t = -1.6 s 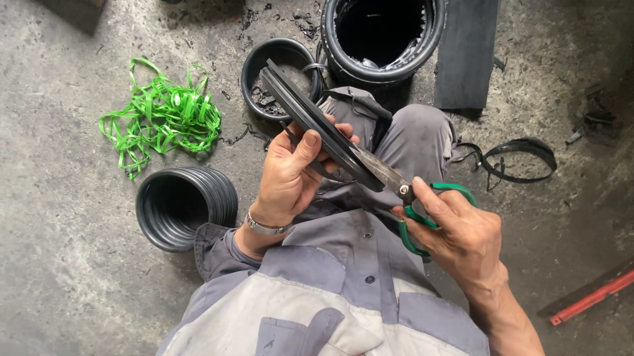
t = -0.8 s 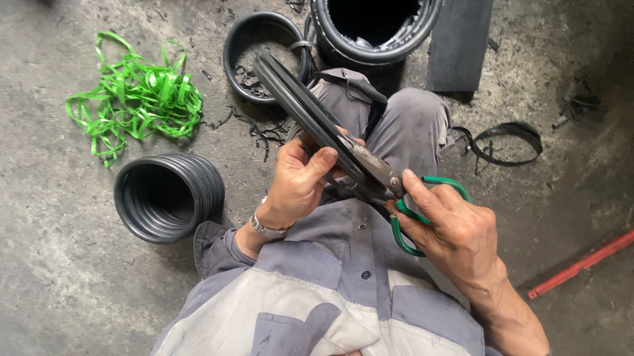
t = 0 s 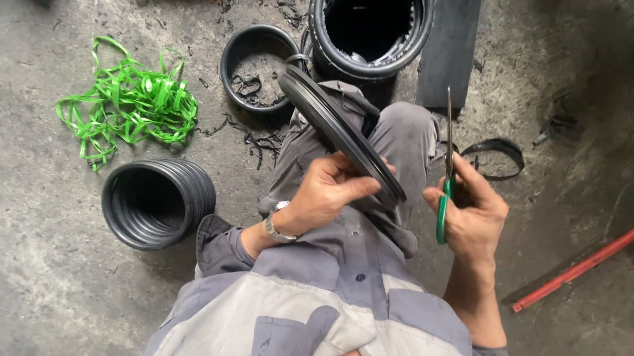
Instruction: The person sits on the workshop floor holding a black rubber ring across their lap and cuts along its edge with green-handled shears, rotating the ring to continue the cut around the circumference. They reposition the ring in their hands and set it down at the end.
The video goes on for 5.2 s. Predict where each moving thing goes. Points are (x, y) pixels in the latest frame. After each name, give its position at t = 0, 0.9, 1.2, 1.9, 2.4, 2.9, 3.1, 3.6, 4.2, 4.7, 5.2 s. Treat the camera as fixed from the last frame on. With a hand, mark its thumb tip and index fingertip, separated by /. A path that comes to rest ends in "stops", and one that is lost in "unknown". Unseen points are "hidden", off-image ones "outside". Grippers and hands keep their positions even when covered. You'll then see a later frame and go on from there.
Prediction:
black rubber ring: (342, 135) (375, 161) (412, 159) (431, 214) (404, 193) (382, 165) (358, 159) (338, 156) (306, 165) (287, 141) (277, 139)
green-handled shears: (449, 170) (441, 187) (496, 175) (535, 241) (515, 208) (497, 200) (459, 203) (473, 187) (395, 209) (349, 221) (404, 219)
left hand: (373, 185)/(383, 166) (416, 233)/(424, 215) (354, 179)/(357, 176) (367, 176)/(377, 150) (275, 160)/(327, 170) (276, 166)/(301, 168) (307, 179)/(304, 166) (227, 119)/(221, 104) (273, 89)/(247, 78) (226, 142)/(256, 120) (242, 156)/(268, 135)
right hand: (426, 193)/(454, 159) (418, 214)/(450, 171) (475, 194)/(492, 162) (517, 267)/(501, 246) (502, 234)/(478, 188) (467, 240)/(443, 179) (414, 213)/(430, 180) (420, 166)/(465, 155) (370, 235)/(374, 184) (338, 225)/(344, 189) (389, 241)/(412, 205)

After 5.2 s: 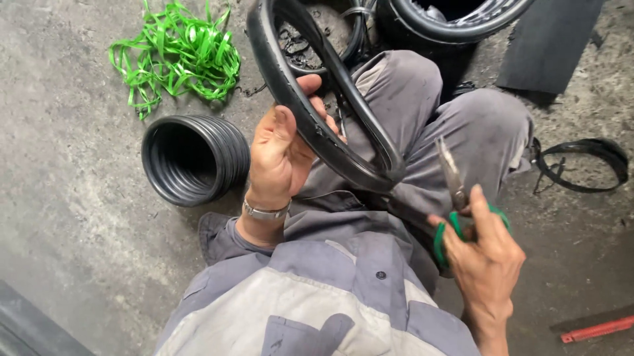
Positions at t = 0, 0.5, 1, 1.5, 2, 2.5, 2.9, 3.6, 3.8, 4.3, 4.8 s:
black rubber ring: (322, 91) (324, 86) (327, 85) (327, 87) (332, 86) (335, 85) (345, 85) (368, 85) stops
green-handled shears: (461, 201) (397, 205) (396, 204) (401, 203) (405, 200) (406, 199) (421, 177) (431, 205) stops
left hand: (279, 109)/(313, 84) (267, 102)/(318, 80) (269, 108)/(321, 85) (276, 110)/(328, 87) (291, 117)/(343, 94) (303, 120)/(349, 98) (326, 132)/(366, 106) (339, 131)/(360, 106) (345, 137)/(364, 108) (351, 148)/(368, 114) (359, 155)/(372, 121)
right hand: (435, 221)/(475, 186) (392, 230)/(410, 197) (395, 230)/(409, 196) (400, 225)/(412, 194) (405, 226)/(417, 192) (405, 223)/(419, 190) (412, 203)/(439, 168) (427, 230)/(449, 194) (429, 236)/(449, 197) (429, 236)/(452, 198) (429, 230)/(451, 198)

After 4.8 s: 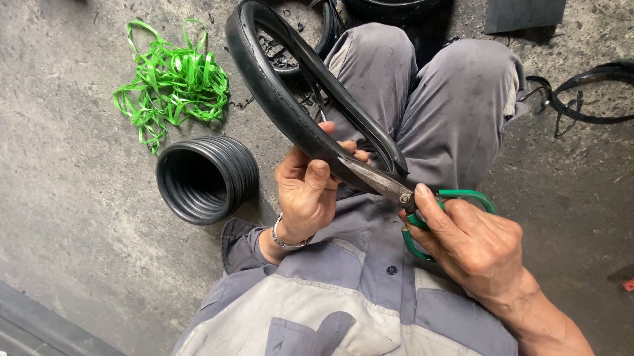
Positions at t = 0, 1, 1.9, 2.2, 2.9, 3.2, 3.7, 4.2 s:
black rubber ring: (314, 97) (321, 104) (326, 107) (330, 110) (294, 133) (286, 110) (291, 112) (296, 110)
green-handled shears: (405, 199) (408, 198) (414, 191) (416, 190) (404, 216) (397, 195) stops
left hand: (317, 166)/(326, 129) (345, 172)/(354, 137) (372, 181)/(378, 149) (384, 186)/(389, 154) (255, 163)/(287, 116) (258, 152)/(273, 107) (254, 153)/(275, 114) (275, 157)/(294, 124)
right hand: (410, 223)/(418, 188) (413, 229)/(420, 188) (420, 226)/(427, 185) (422, 226)/(428, 183) (408, 239)/(415, 206) (404, 218)/(407, 184) (399, 218)/(405, 186) (401, 214)/(409, 188)

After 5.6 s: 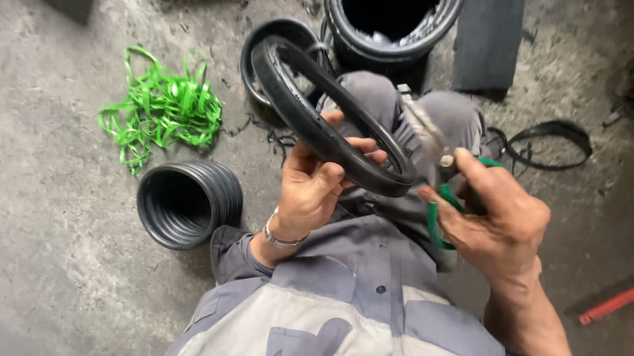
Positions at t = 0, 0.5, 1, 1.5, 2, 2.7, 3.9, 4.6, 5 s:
black rubber ring: (333, 117) (332, 121) (340, 120) (348, 122) (359, 126) (318, 129) (328, 122) (337, 126) (349, 133)
green-handled shears: (447, 161) (422, 199) (417, 197) (418, 195) (416, 179) (409, 197) (407, 199) (409, 200) (416, 188)
left hand: (336, 165)/(346, 124) (317, 154)/(334, 114) (333, 159)/(347, 125) (352, 172)/(366, 133) (391, 200)/(397, 176) (270, 126)/(296, 97) (297, 143)/(315, 110) (327, 162)/(343, 132) (353, 173)/(369, 155)
right hand: (425, 191)/(459, 156) (417, 228)/(437, 186) (418, 230)/(431, 188) (416, 227)/(431, 186) (415, 212)/(433, 168) (406, 223)/(422, 182) (411, 228)/(420, 187) (411, 232)/(421, 190) (416, 221)/(431, 178)

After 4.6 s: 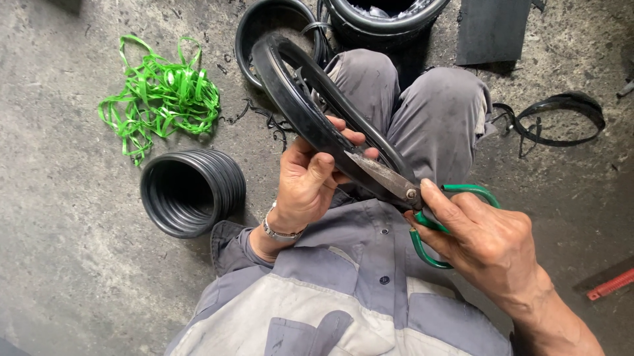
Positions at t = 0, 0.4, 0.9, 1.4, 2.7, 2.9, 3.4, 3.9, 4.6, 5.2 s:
black rubber ring: (332, 119) (346, 126) (352, 126) (353, 120) (363, 126) (365, 127) (367, 126) (366, 129) (348, 148) (310, 112)
green-handled shears: (411, 194) (418, 181) (435, 201) (425, 197) (441, 207) (440, 207) (434, 206) (434, 200) (420, 214) (405, 199)
left hand: (323, 158)/(339, 125) (351, 168)/(368, 147) (349, 162)/(360, 128) (337, 159)/(353, 135) (373, 184)/(382, 148) (376, 186)/(385, 150) (389, 192)/(397, 160) (401, 196)/(412, 175) (301, 150)/(326, 134) (284, 151)/(302, 123)
right hand: (414, 226)/(423, 184) (419, 216)/(433, 171) (436, 231)/(451, 189) (429, 225)/(440, 184) (449, 243)/(459, 194) (447, 244)/(457, 195) (441, 240)/(451, 194) (441, 235)/(449, 190) (425, 243)/(434, 200) (412, 231)/(417, 184)

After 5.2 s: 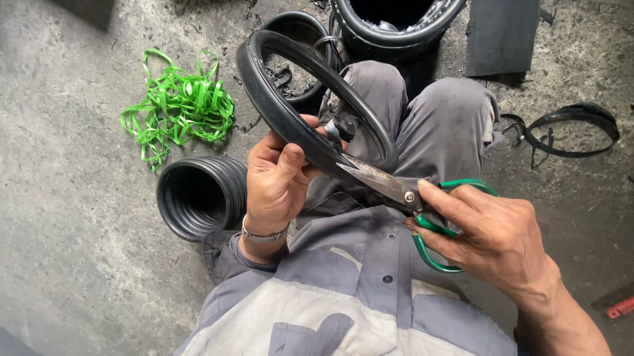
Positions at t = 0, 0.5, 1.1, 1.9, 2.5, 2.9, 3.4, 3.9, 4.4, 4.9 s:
black rubber ring: (317, 111) (322, 112) (340, 112) (356, 116) (345, 121) (327, 118) (339, 118) (349, 118) (357, 117) (365, 119)
green-handled shears: (409, 197) (410, 197) (413, 193) (418, 187) (413, 194) (405, 198) (411, 197) (413, 194) (417, 189) (419, 183)
left hand: (292, 149)/(309, 122) (303, 154)/(319, 126) (346, 170)/(356, 141) (391, 193)/(396, 169) (311, 136)/(327, 102) (289, 142)/(304, 111) (311, 149)/(321, 117) (340, 160)/(348, 128) (364, 169)/(370, 137) (389, 190)/(397, 171)
right hand: (416, 229)/(421, 182) (417, 225)/(422, 183) (417, 223)/(425, 182) (420, 220)/(431, 176) (416, 222)/(426, 183) (410, 225)/(415, 183) (417, 229)/(423, 184) (416, 226)/(427, 184) (418, 223)/(430, 180) (422, 218)/(434, 174)

